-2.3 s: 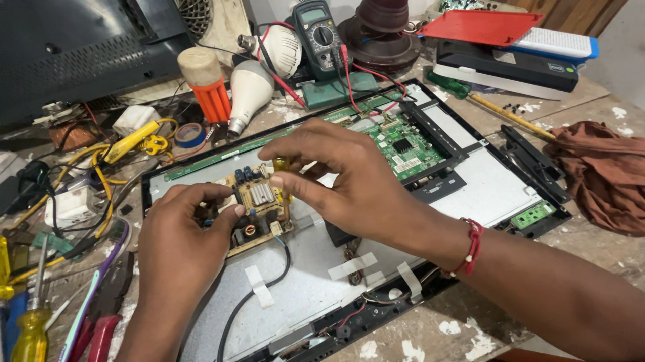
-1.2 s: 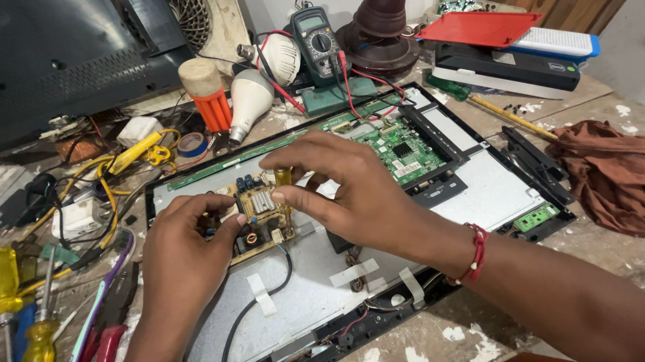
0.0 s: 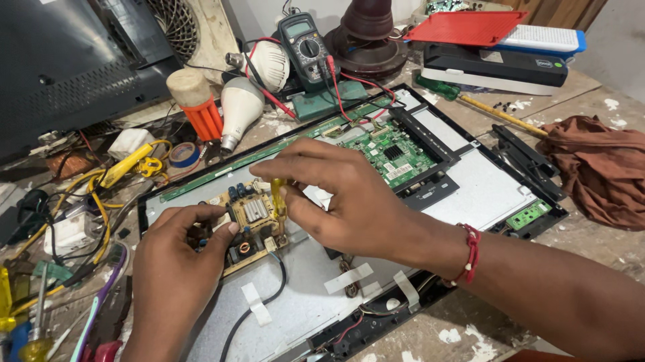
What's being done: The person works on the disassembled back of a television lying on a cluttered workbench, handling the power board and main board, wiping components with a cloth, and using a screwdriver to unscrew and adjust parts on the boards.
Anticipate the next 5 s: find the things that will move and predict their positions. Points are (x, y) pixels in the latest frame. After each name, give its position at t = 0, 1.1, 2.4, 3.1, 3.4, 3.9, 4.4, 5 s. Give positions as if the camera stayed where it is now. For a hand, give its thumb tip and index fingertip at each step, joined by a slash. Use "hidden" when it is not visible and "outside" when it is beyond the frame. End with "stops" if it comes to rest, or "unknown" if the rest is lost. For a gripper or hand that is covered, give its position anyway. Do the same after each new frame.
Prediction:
right hand: (288, 195)/(254, 171) (273, 208)/(251, 180) (272, 203)/(256, 177) (280, 199)/(259, 172) (279, 200)/(261, 175) (285, 199)/(267, 167) (280, 195)/(260, 161) (282, 194)/(263, 164)

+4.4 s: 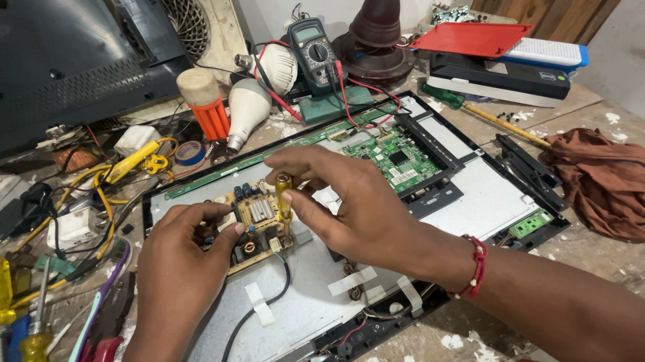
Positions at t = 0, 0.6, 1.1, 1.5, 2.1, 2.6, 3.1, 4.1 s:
right hand: (289, 197)/(271, 163) (291, 196)/(273, 165) (290, 202)/(263, 174) (282, 208)/(264, 180) (287, 205)/(263, 180) (283, 210)/(264, 182) (282, 211)/(260, 182) (290, 196)/(274, 170)

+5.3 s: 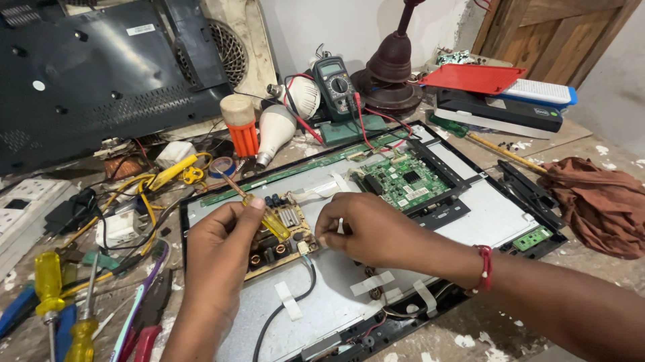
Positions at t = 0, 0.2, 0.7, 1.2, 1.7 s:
small yellow-handled screwdriver: (260, 209) (260, 210) (265, 212) (273, 216) (280, 209)
left hand: (256, 202)/(264, 227) (258, 203)/(265, 228) (261, 204)/(269, 226) (272, 208)/(273, 235) (300, 225)/(297, 228)
right hand: (326, 241)/(323, 238) (325, 248)/(322, 244) (318, 252)/(318, 245) (318, 217)/(322, 220) (329, 205)/(327, 213)

